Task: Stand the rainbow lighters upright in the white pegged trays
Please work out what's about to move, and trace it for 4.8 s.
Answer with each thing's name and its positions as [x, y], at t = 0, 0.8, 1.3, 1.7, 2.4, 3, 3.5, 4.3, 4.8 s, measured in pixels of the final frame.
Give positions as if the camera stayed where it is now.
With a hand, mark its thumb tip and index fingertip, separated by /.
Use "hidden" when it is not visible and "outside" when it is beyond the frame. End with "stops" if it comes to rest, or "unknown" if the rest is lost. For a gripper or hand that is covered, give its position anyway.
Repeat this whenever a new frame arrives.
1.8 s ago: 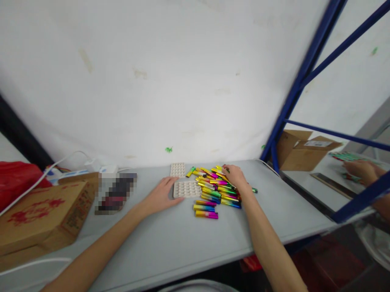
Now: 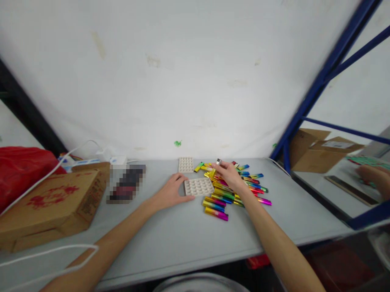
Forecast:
gold and silver lighter: [219, 164] [208, 163] [201, 158] [186, 166] [187, 172] stops
magenta and gold lighter: hidden hidden hidden hidden hidden [221, 168] [220, 158] [204, 168] [204, 175]
right hand: [212, 161]/[216, 170] [201, 167]/[211, 179] [199, 167]/[203, 176] [188, 173]/[194, 181] [184, 182]/[189, 181] [218, 171]/[218, 170] [219, 157]/[216, 158] [197, 163]/[201, 174] [201, 163]/[202, 179]

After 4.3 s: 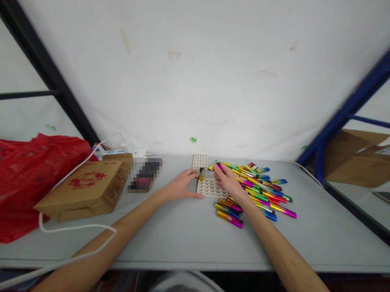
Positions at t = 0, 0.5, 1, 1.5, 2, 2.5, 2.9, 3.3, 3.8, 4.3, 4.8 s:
magenta and gold lighter: [219, 167] [218, 174] [214, 173] [203, 177] stops
magenta and gold lighter: hidden hidden hidden hidden hidden [245, 173] [244, 166] [235, 166] [229, 166] [222, 172] [211, 182]
right hand: [212, 161]/[215, 173] [216, 162]/[216, 178] [213, 162]/[208, 174] [204, 172]/[206, 177] [203, 173]/[208, 173] [237, 178]/[238, 180] [239, 167]/[237, 166] [224, 164]/[231, 172] [222, 160]/[224, 173] [213, 168]/[218, 178] [202, 175]/[210, 185]

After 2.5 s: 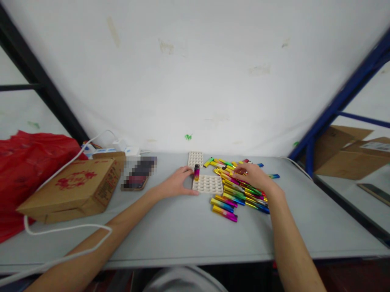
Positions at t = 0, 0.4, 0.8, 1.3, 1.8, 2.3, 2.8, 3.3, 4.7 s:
magenta and gold lighter: [240, 170] [238, 162] [230, 162] [224, 162] [217, 169] [206, 179] [196, 180] [197, 175] [197, 175]
right hand: [232, 175]/[233, 176] [234, 164]/[232, 163] [219, 160]/[226, 168] [217, 157]/[219, 169] [208, 165]/[214, 174] [198, 172]/[205, 182] [193, 182]/[200, 182] [218, 162]/[218, 162] [213, 157]/[215, 167]

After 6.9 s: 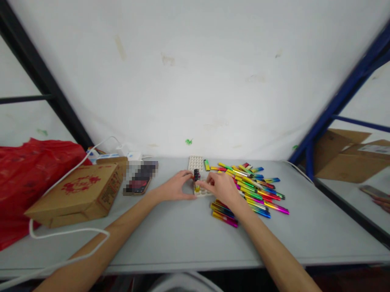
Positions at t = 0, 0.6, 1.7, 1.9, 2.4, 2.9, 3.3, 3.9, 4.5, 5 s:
red and gold lighter: hidden [233, 176] [216, 172] [211, 181] [209, 183] [203, 190] [197, 188] [197, 189] [193, 189] [193, 189]
right hand: [199, 179]/[207, 184] [228, 177]/[231, 180] [211, 167]/[215, 175] [203, 175]/[213, 185] [203, 179]/[211, 187] [199, 181]/[208, 189] [197, 185]/[203, 190] [196, 190]/[201, 188] [210, 164]/[209, 165] [203, 160]/[203, 158]

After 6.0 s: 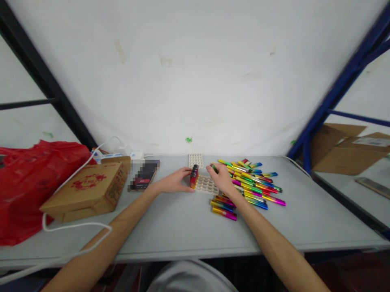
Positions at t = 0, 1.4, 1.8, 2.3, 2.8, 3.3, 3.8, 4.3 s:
green and gold lighter: [214, 169] [201, 172] stops
green and gold lighter: hidden hidden hidden [223, 169] [224, 162] [215, 160] [216, 165] [218, 167]
right hand: [205, 166]/[214, 175] [200, 176]/[202, 177] [220, 169]/[219, 168] [219, 172]/[219, 170] [223, 163]/[221, 156] [215, 161]/[222, 161] [209, 166]/[210, 163] [215, 154]/[220, 170]

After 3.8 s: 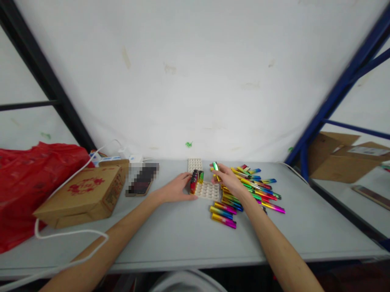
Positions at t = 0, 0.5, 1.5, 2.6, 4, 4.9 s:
green and gold lighter: [216, 170] [218, 172] [204, 177] [201, 181] stops
right hand: [210, 171]/[211, 168] [216, 159]/[220, 176] [200, 173]/[205, 177] [219, 173]/[217, 171] [208, 166]/[217, 178] [208, 167]/[212, 175]

